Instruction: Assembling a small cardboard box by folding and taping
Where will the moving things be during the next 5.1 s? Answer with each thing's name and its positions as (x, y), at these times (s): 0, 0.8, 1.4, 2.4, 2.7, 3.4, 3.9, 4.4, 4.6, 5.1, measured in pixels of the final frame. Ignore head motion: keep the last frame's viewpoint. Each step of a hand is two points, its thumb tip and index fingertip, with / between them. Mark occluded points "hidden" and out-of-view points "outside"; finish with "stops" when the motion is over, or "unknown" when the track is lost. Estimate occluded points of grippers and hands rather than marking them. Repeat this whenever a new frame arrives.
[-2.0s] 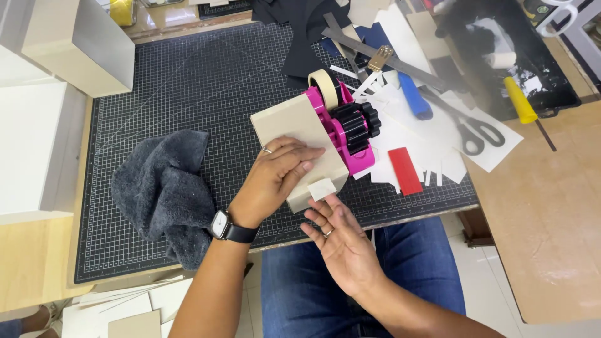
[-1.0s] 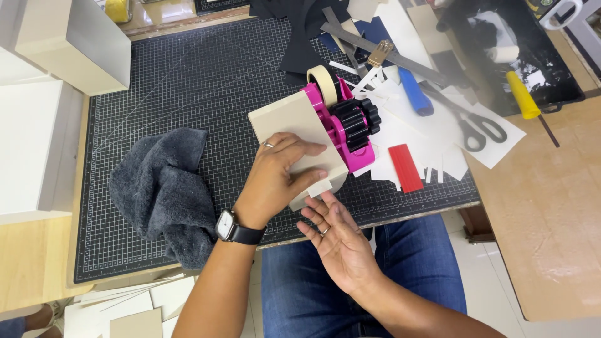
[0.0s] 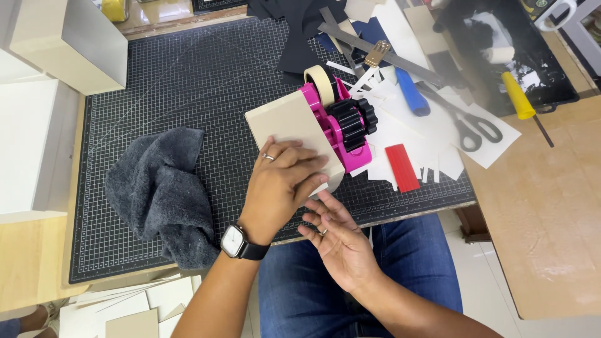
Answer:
folded beige and white cardboard box: (294, 145) (289, 146) (286, 151) (287, 156) (269, 158) (211, 228) (245, 172) (244, 181) stops
red plastic scraper: (402, 168) (398, 163) (326, 183) (388, 168) (374, 199) (361, 200) (346, 159) (280, 222) (268, 231) (310, 186)
pink tape dispenser: (340, 120) (340, 120) (340, 120) (340, 120) (340, 120) (340, 120) (333, 110) stops
left hand: (326, 180)/(327, 163) (334, 187)/(319, 162) (306, 199)/(288, 152) (275, 154)/(308, 132) (307, 169)/(310, 170) (194, 294)/(198, 286) (278, 213)/(274, 203) (292, 233)/(286, 217) (282, 225)/(286, 219) (280, 227)/(280, 218)
right hand: (327, 217)/(320, 193) (385, 173)/(408, 154) (329, 190)/(327, 155) (383, 176)/(394, 146) (369, 206)/(375, 177) (355, 205)/(357, 174) (344, 166)/(337, 147) (284, 224)/(272, 189) (271, 234)/(257, 199) (306, 192)/(302, 161)

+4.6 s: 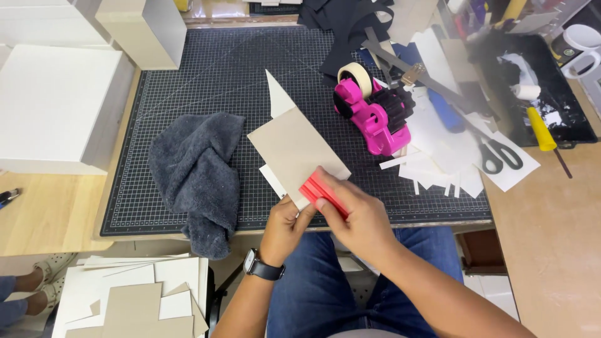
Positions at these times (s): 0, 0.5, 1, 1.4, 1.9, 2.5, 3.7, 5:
folded beige and white cardboard box: (295, 156) (296, 154) (295, 156) (306, 150) (310, 142) (345, 144) (355, 157) (331, 152)
red plastic scraper: (323, 194) (361, 165) (386, 162) (449, 175) (454, 175) stops
thin long-handled glue brush: (558, 155) (558, 155) (558, 155) (558, 155) (558, 155) (558, 155) (595, 127) (443, 156)
left hand: (319, 204)/(323, 199) (320, 203)/(321, 196) (318, 204)/(318, 196) (331, 201)/(331, 198) (334, 204)/(345, 181) (346, 134)/(367, 59) (340, 133)/(344, 119) (353, 109)/(338, 112)
right hand: (319, 202)/(313, 169) (352, 173)/(353, 145) (381, 166)/(384, 144) (449, 173)/(461, 160) (375, 191)/(393, 153) (379, 208)/(393, 178) outside/(584, 125) (442, 146)/(424, 150)

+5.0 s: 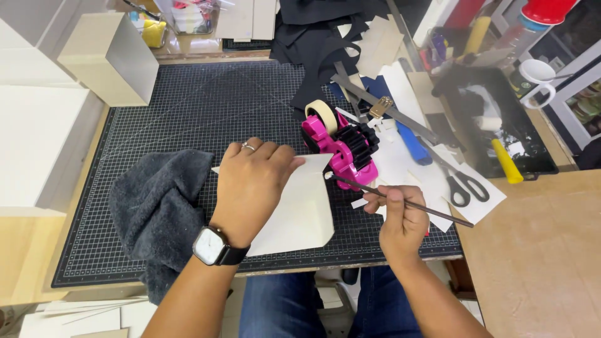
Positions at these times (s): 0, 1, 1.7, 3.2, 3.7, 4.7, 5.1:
thin long-handled glue brush: (400, 200) (407, 201) (417, 211) (417, 213) (407, 218) (416, 232) (422, 247)
right hand: (396, 192)/(381, 195) (408, 189)/(389, 194) (423, 200)/(398, 206) (423, 206)/(397, 207) (410, 209)/(387, 212) (423, 224)/(397, 227) (423, 239)/(403, 242)

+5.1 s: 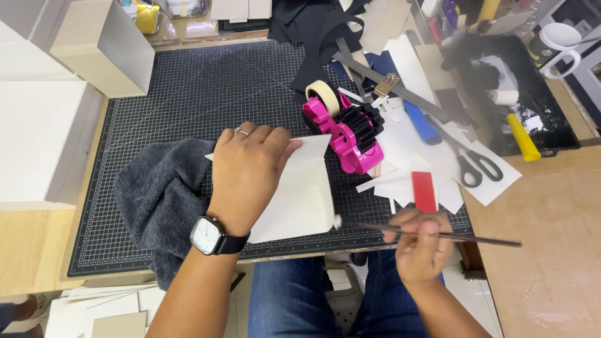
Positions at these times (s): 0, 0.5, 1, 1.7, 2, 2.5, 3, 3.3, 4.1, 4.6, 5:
thin long-handled glue brush: (427, 233) (432, 215) (411, 204) (412, 208) (421, 218) (429, 249) (429, 246) (423, 246) (589, 161) (563, 162) (563, 162)
left hand: (299, 142)/(278, 150) (300, 141)/(278, 150) (301, 141)/(286, 142) (300, 141)/(285, 142) (299, 141)/(285, 141) (300, 141)/(279, 149) (300, 142)/(279, 149) (299, 142)/(279, 152) (298, 146)/(281, 149) (285, 148)/(293, 135) (286, 143)/(296, 133)
right hand: (429, 224)/(408, 228) (444, 206)/(425, 211) (427, 190)/(406, 200) (428, 193)/(408, 204) (442, 206)/(415, 216) (431, 248)/(416, 239) (432, 239)/(411, 240) (420, 241)/(405, 238) (576, 149)/(569, 150) outside (355, 255)/(367, 174)

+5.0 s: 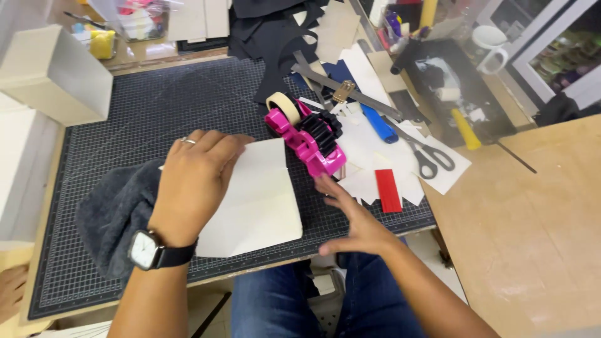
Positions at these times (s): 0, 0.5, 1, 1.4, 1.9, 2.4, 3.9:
left hand: (241, 152)/(251, 142) (245, 176)/(246, 185) (263, 197)/(288, 178) (263, 207)/(289, 187) (255, 231)/(287, 215) (242, 243)/(290, 241) (142, 237)/(130, 240)
right hand: (322, 254)/(326, 175) (292, 245)/(292, 168) (289, 249)/(291, 175) (288, 251)/(290, 176) (285, 247)/(290, 175) (284, 246)/(288, 175) (289, 250)/(283, 175)

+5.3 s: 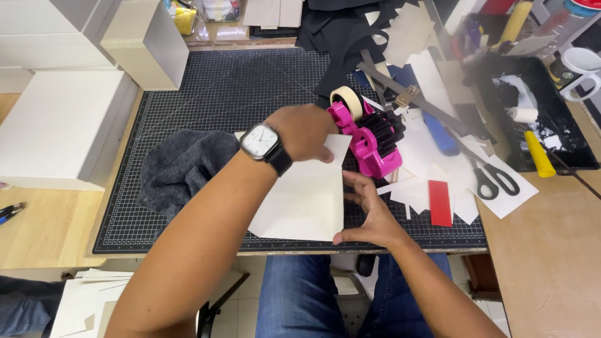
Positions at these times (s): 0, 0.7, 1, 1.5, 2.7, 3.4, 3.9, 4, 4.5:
folded beige and white cardboard box: (297, 190) (290, 201) (290, 200) (291, 198) (292, 195) stops
left hand: (333, 160)/(331, 140) (316, 190)/(333, 174) (315, 201)/(334, 177) (313, 224)/(334, 181) (309, 228)/(335, 182) (309, 229)/(336, 183) (329, 233)/(339, 185) (332, 238)/(340, 185) (333, 235)/(339, 185)
right hand: (333, 244)/(345, 174) (330, 243)/(344, 170) (329, 245)/(347, 171) (331, 243)/(344, 177) (331, 241)/(343, 179) (330, 242)/(344, 179) (330, 242)/(345, 180) (329, 241)/(345, 179) (331, 238)/(345, 193)

